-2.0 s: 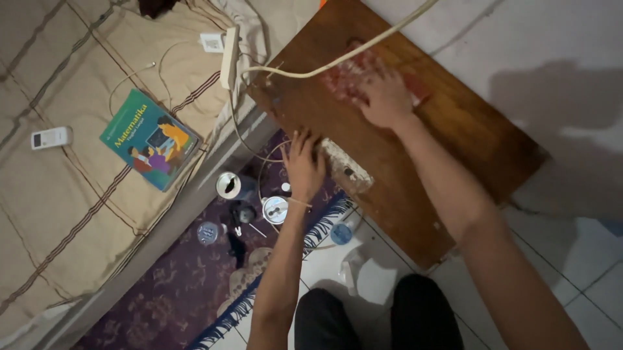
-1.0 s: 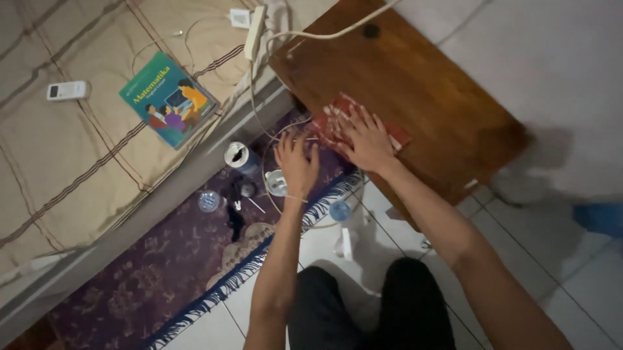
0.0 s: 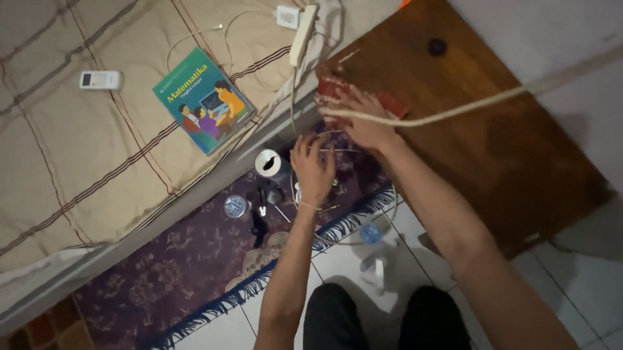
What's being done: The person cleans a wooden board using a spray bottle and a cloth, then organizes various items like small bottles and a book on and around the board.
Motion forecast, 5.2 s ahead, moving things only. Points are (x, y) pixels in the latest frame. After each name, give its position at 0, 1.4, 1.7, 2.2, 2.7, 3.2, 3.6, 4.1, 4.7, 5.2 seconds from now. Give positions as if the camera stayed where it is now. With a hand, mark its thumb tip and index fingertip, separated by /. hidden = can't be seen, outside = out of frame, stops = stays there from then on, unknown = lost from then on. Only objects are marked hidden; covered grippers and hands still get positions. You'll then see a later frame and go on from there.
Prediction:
red checked cloth: (358, 103) (384, 100) (372, 83) (413, 22) (429, 38) (466, 104) (441, 160) (396, 150) (366, 100) (373, 103)
white power strip cable: (428, 120) (373, 38) (405, 3) (432, 34) (415, 59) (435, 69) stops
left hand: (332, 152)/(326, 139) (311, 37)/(314, 41) (347, 8)/(353, 1) (378, 28)/(384, 3) (358, 63)/(345, 20) (345, 113)/(327, 85) (373, 163)/(366, 150) (354, 171)/(350, 160) (353, 169)/(361, 147) (386, 147)/(389, 137)
right hand: (341, 126)/(327, 109) (362, 117)/(364, 88) (346, 97)/(351, 69) (386, 28)/(381, 7) (419, 47)/(434, 19) (445, 106)/(469, 84) (415, 167)/(433, 141) (373, 159)/(381, 131) (352, 115)/(354, 86) (368, 115)/(364, 90)

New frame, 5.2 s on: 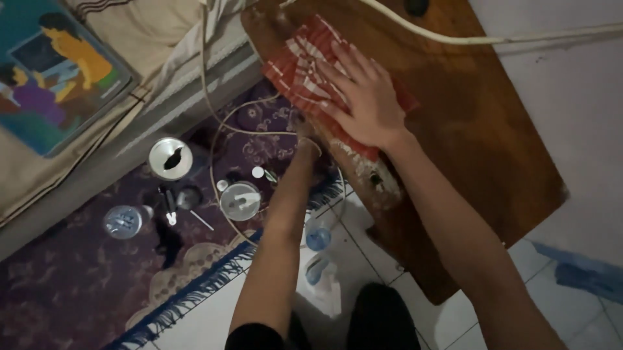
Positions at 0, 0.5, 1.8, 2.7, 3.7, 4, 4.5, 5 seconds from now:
red checked cloth: (331, 84) (334, 79) (342, 81) (424, 264) (515, 208) (443, 251) (430, 257) (417, 291)
left hand: (329, 129)/(332, 116) (316, 127)/(321, 116) (311, 151)/(312, 129) (351, 278)/(339, 266) (427, 274)/(450, 245) (420, 269)/(442, 242) (425, 272)/(441, 246) (435, 276)/(444, 249)
right hand: (323, 102)/(318, 63) (325, 102)/(322, 60) (323, 106)/(322, 63) (403, 278)/(409, 261) (516, 216)/(523, 198) (440, 259)/(432, 240) (423, 249)/(408, 234) (453, 261)/(433, 238)

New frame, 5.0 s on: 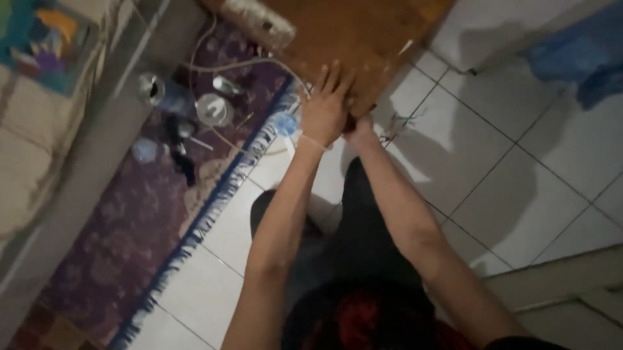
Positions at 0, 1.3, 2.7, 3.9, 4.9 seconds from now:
red checked cloth: (352, 122) (354, 105) (277, 13) (257, 9) outside
left hand: (352, 96)/(353, 69) (282, 103)/(283, 88) (238, 44)/(231, 37) (225, 32)/(203, 19) (360, 56)/(340, 21)
right hand: (366, 78)/(352, 70) (367, 101)/(351, 99) (259, 40)/outside (255, 41)/(235, 4) outside

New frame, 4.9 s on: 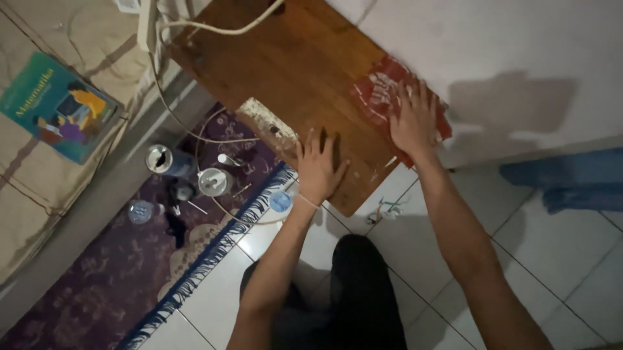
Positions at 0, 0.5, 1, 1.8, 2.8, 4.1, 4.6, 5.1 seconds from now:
red checked cloth: (397, 101) (352, 155) (307, 151) (212, 66) (328, 184) (346, 182) (400, 116) (398, 122)
left hand: (349, 163)/(334, 134) (330, 184)/(318, 155) (275, 168)/(259, 155) (201, 96)/(186, 86) (303, 184)/(293, 163) (328, 210)/(301, 153) (352, 211)/(348, 156) (346, 216)/(344, 155)
right hand: (389, 107)/(400, 82) (344, 168)/(349, 139) (293, 169)/(288, 139) (204, 84)/(199, 53) (319, 192)/(309, 165) (336, 200)/(333, 180) (391, 130)/(420, 111) (374, 135)/(392, 129)

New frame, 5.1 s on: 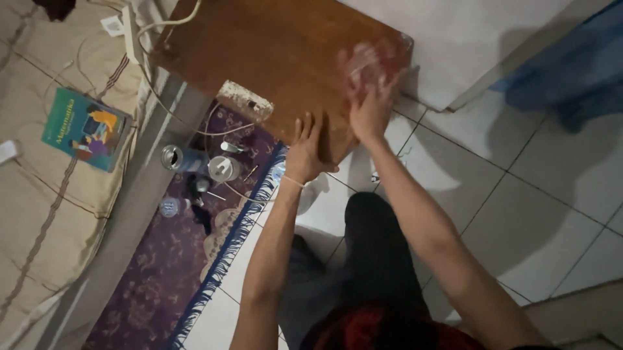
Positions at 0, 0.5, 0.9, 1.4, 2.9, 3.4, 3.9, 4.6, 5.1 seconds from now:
red checked cloth: (370, 70) (308, 127) (241, 88) (195, 63) (320, 131) (360, 167) (431, 156) (411, 181) (265, 263)
white power strip cable: (187, 18) (187, 18) (187, 18) (187, 18) (301, 106) (349, 128) (376, 133) (342, 157) (329, 160)
left hand: (337, 172)/(323, 114) (290, 161)/(245, 133) (236, 140)/(213, 128) (209, 133)/(204, 129) (275, 132)/(271, 127) (327, 153)/(325, 143) (357, 158)/(356, 155) (353, 195)/(348, 174) (241, 272)/(250, 261)
right hand: (348, 88)/(367, 79) (293, 153)/(286, 122) (229, 107)/(214, 80) (184, 77)/(157, 60) (301, 157)/(280, 133) (369, 169)/(358, 164) (440, 142)/(435, 138) (398, 182)/(386, 167) (279, 243)/(272, 230)

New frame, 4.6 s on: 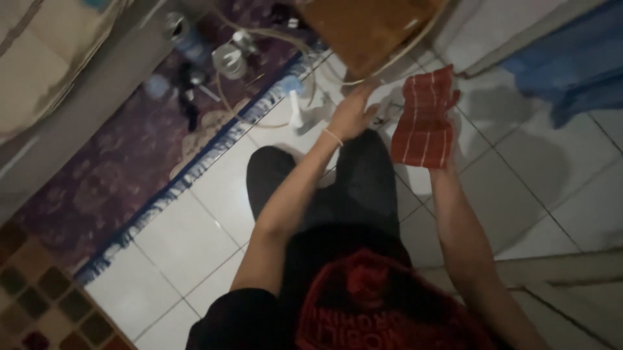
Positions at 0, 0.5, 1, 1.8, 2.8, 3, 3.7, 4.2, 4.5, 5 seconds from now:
red checked cloth: (424, 119) (262, 160) (224, 179) (181, 176) (146, 182) stops
white power strip cable: (365, 79) (348, 81) stops
white spray bottle: (303, 113) (303, 113) (305, 115) (183, 137) (141, 147) (149, 151) stops
clear plastic cup: (230, 60) (230, 60) (230, 60) (230, 60) (230, 60) (230, 60) (240, 67) (223, 62) (221, 25) outside
left hand: (377, 106)/(379, 84) (240, 154)/(246, 152) (192, 181)/(203, 175) (153, 166)/(159, 169) (142, 162)/(126, 158) (170, 146)/(155, 137) (239, 72)/(230, 51) (241, 79)/(211, 42) (239, 39)/outside outside
right hand: (419, 109)/(410, 96) (288, 135)/(283, 122) (312, 112)/(316, 108) (177, 126)/(187, 118) (139, 153)/(147, 139) (175, 129)/(173, 118) (245, 35)/(239, 27) (253, 19)/(244, 6) (287, 3)/outside outside

